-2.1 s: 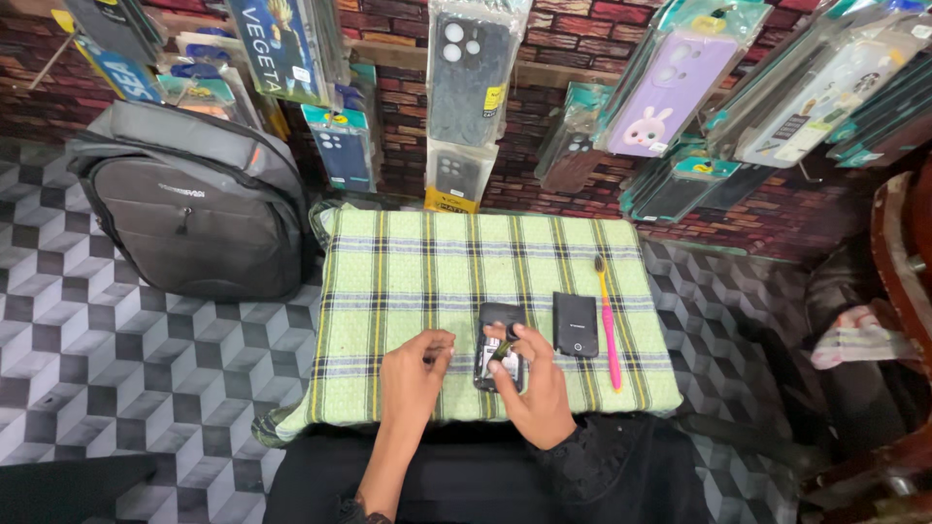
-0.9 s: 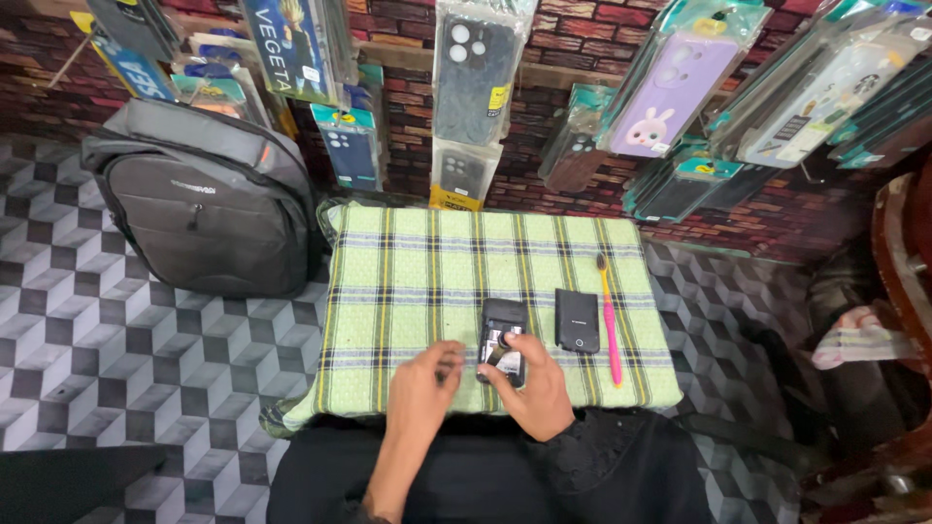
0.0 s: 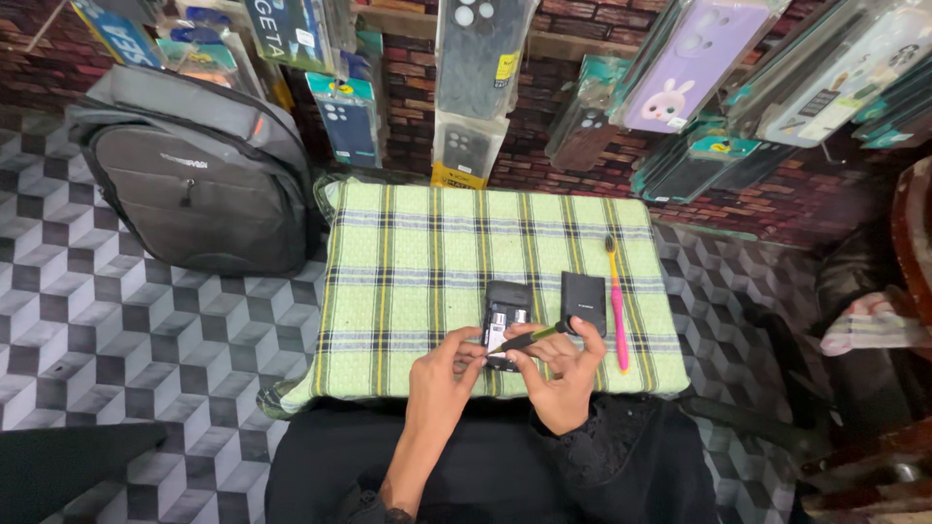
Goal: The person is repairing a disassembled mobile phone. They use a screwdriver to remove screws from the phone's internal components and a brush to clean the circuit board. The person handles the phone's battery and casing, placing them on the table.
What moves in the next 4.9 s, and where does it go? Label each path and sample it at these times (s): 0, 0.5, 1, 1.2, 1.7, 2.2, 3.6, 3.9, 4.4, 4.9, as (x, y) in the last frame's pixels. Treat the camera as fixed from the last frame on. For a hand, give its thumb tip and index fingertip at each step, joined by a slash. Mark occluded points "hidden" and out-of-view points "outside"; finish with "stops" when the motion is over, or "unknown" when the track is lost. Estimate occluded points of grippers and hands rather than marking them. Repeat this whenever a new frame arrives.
black and green screwdriver: (530, 339) (526, 343) (520, 341) (519, 340) (515, 344) (509, 347) (515, 339) (516, 342) (507, 337) (509, 336)
left hand: (483, 357)/(479, 330) (481, 359)/(482, 332) (458, 344)/(447, 315) (441, 338)/(434, 313) (441, 337)/(434, 312) (438, 333)/(435, 310) (464, 317)/(457, 306) (456, 316)/(448, 301) stops
right hand: (516, 354)/(569, 318) (509, 357)/(554, 330) (509, 354)/(544, 321) (508, 353)/(542, 319) (504, 357)/(536, 324) (502, 355)/(525, 330) (505, 349)/(532, 317) (499, 355)/(534, 323) (507, 344)/(526, 318) (506, 349)/(525, 321)

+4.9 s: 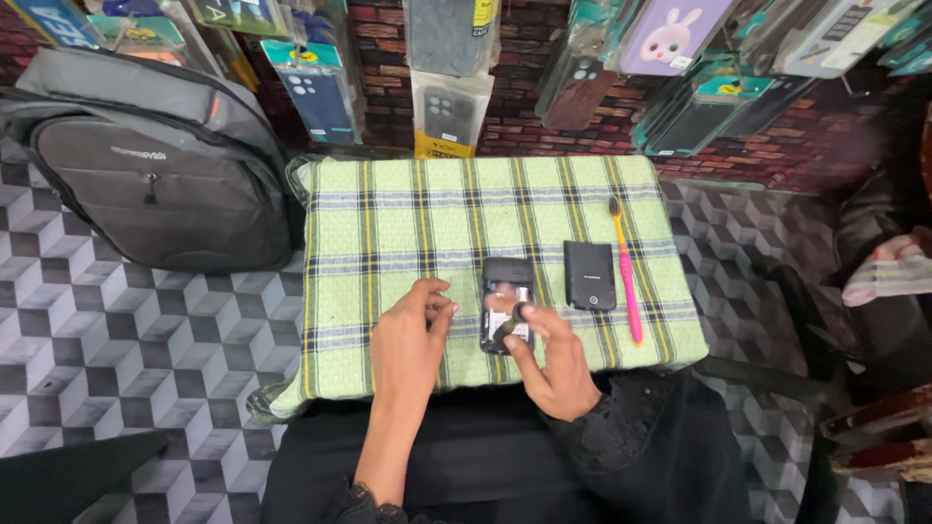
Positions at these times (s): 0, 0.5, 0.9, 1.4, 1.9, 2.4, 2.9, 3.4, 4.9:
black and green screwdriver: (510, 325) (510, 328) (511, 329) (514, 329) (511, 331) (511, 326) (559, 309) stops
left hand: (452, 307)/(443, 288) (449, 306)/(448, 285) (456, 311)/(451, 286) (449, 306)/(450, 287) (456, 312)/(454, 287) (457, 313)/(454, 285) (473, 321)/(466, 283) (487, 327)/(482, 285) (488, 338)/(488, 286)
right hand: (507, 338)/(525, 307) (510, 342)/(533, 314) (509, 341)/(528, 317) (498, 341)/(534, 304) (509, 348)/(529, 322) (502, 341)/(527, 308) (530, 321)/(609, 290) stops

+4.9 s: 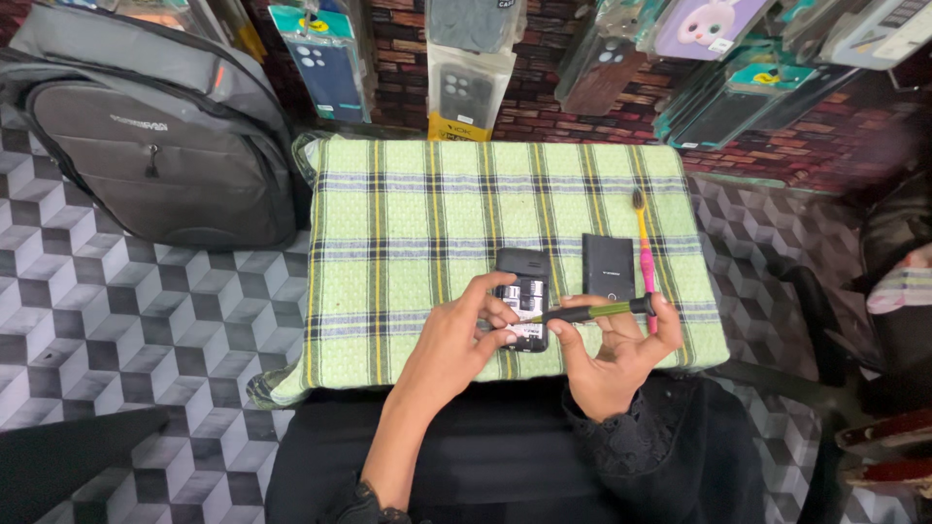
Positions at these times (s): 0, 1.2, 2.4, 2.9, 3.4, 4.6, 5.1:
black and green screwdriver: (588, 311) (582, 322) (530, 341) (520, 341) (526, 329) (523, 329) (531, 326)
left hand: (508, 332)/(511, 278) (505, 330)/(510, 277) (472, 284)/(457, 251) (470, 284)/(452, 251) (468, 284)/(452, 250) (460, 281)/(445, 249) (459, 282)/(444, 251)
right hand: (555, 323)/(643, 294) (550, 330)/(635, 306) (517, 346)/(542, 320) (510, 346)/(526, 325) (522, 349)/(550, 319) (517, 349)/(539, 320) (516, 335)/(551, 302)

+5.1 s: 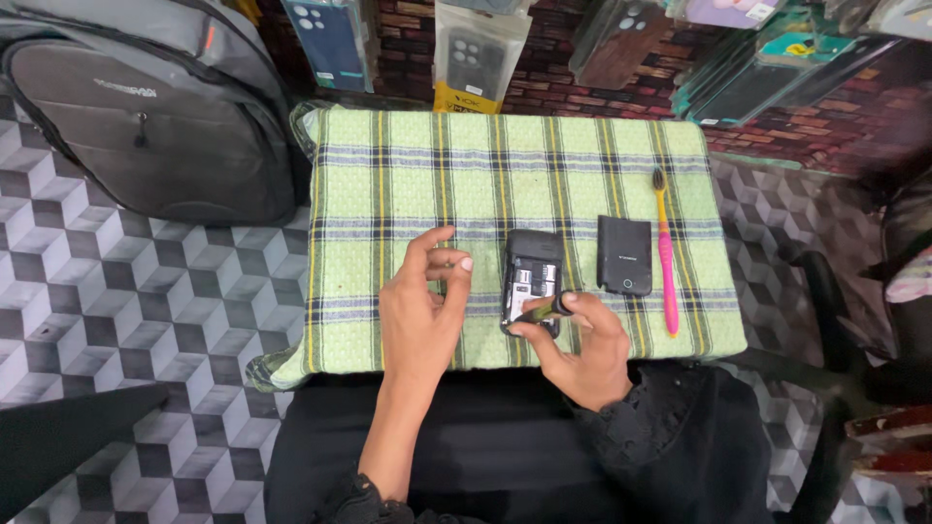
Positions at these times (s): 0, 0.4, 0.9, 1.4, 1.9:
black and green screwdriver: (540, 311) (530, 316) (576, 292) (551, 311) (543, 322)
left hand: (465, 263)/(449, 230) (463, 262)/(449, 230) (482, 276)/(477, 255) stops
right hand: (524, 320)/(563, 286) (522, 325)/(551, 300) (561, 305)/(616, 267) (541, 320)/(576, 291) (529, 332)/(561, 306)

